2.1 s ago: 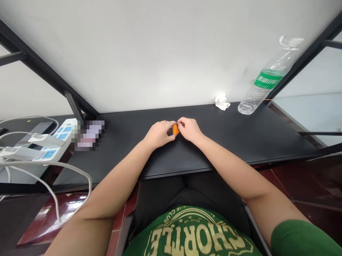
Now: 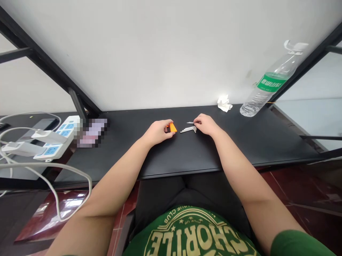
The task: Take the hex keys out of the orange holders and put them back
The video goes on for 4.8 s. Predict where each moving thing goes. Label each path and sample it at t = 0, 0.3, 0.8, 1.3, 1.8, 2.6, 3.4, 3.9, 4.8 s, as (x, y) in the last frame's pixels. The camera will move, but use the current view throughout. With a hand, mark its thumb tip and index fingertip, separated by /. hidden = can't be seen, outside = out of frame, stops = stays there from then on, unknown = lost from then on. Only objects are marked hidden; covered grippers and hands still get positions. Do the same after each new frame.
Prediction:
large silver hex key: hidden hidden hidden (184, 131) (181, 131) (179, 134) (173, 133) stops
right hand: (197, 123)/(193, 124) (196, 126)/(192, 129) (194, 126)/(189, 126) (193, 130)/(191, 132) (190, 133)/(189, 134) (179, 134)/(178, 132) (188, 130)/(185, 131) (190, 135)/(189, 134) (181, 136)/(180, 129)

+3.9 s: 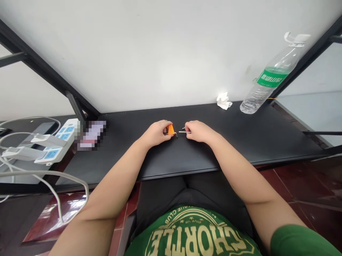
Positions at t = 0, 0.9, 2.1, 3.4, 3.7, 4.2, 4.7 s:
right hand: (189, 135)/(189, 134) (180, 136)/(178, 129) (178, 130)/(183, 135) (186, 129)/(187, 130) (185, 127)/(183, 131) (185, 127)/(183, 127) (193, 127)/(189, 128)

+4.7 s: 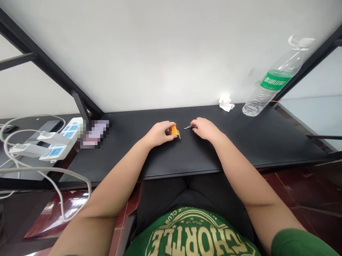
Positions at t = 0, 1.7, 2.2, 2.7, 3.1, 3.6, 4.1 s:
thin silver hex key: hidden (192, 125) (192, 125) (192, 125) (190, 125) (184, 130) (181, 129)

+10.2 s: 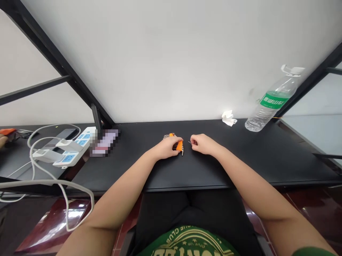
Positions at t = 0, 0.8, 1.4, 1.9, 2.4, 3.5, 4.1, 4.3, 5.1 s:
tiny silver hex key: hidden hidden hidden hidden hidden (197, 138) (190, 141) (188, 142) (187, 141)
right hand: (195, 146)/(194, 146) (190, 142)/(190, 147) (187, 140)/(187, 140) (190, 137)/(194, 142) (188, 141)/(188, 145) (197, 134)/(196, 134) (196, 146)/(196, 146) (193, 145)/(192, 146) (191, 142)/(190, 146)

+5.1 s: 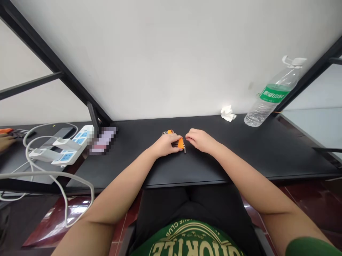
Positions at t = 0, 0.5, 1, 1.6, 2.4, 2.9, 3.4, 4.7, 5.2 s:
yellow-orange hex key holder: (181, 144) (184, 144) (186, 142) (197, 129) stops
dark orange hex key holder: (170, 132) (170, 132) (170, 133) (170, 134) (179, 140) (177, 140) (170, 140) (176, 140) (182, 143)
bunch of silver hex keys: hidden hidden hidden hidden (177, 141) (183, 139) (185, 142) (185, 143) hidden
left hand: (182, 149)/(182, 143) (185, 149)/(186, 142) (186, 146)/(188, 137) (172, 138)/(170, 133) (180, 143)/(180, 139) (179, 144)/(180, 136) (170, 144)/(174, 136) (177, 145)/(178, 133) (182, 148)/(184, 140)
right hand: (189, 138)/(188, 142) (185, 139)/(185, 141) (183, 139)/(187, 141) (198, 126)/(197, 124) (183, 139)/(183, 141) (189, 138)/(189, 140) (193, 139)/(193, 141) (189, 144)/(191, 141) (184, 137)/(185, 142)

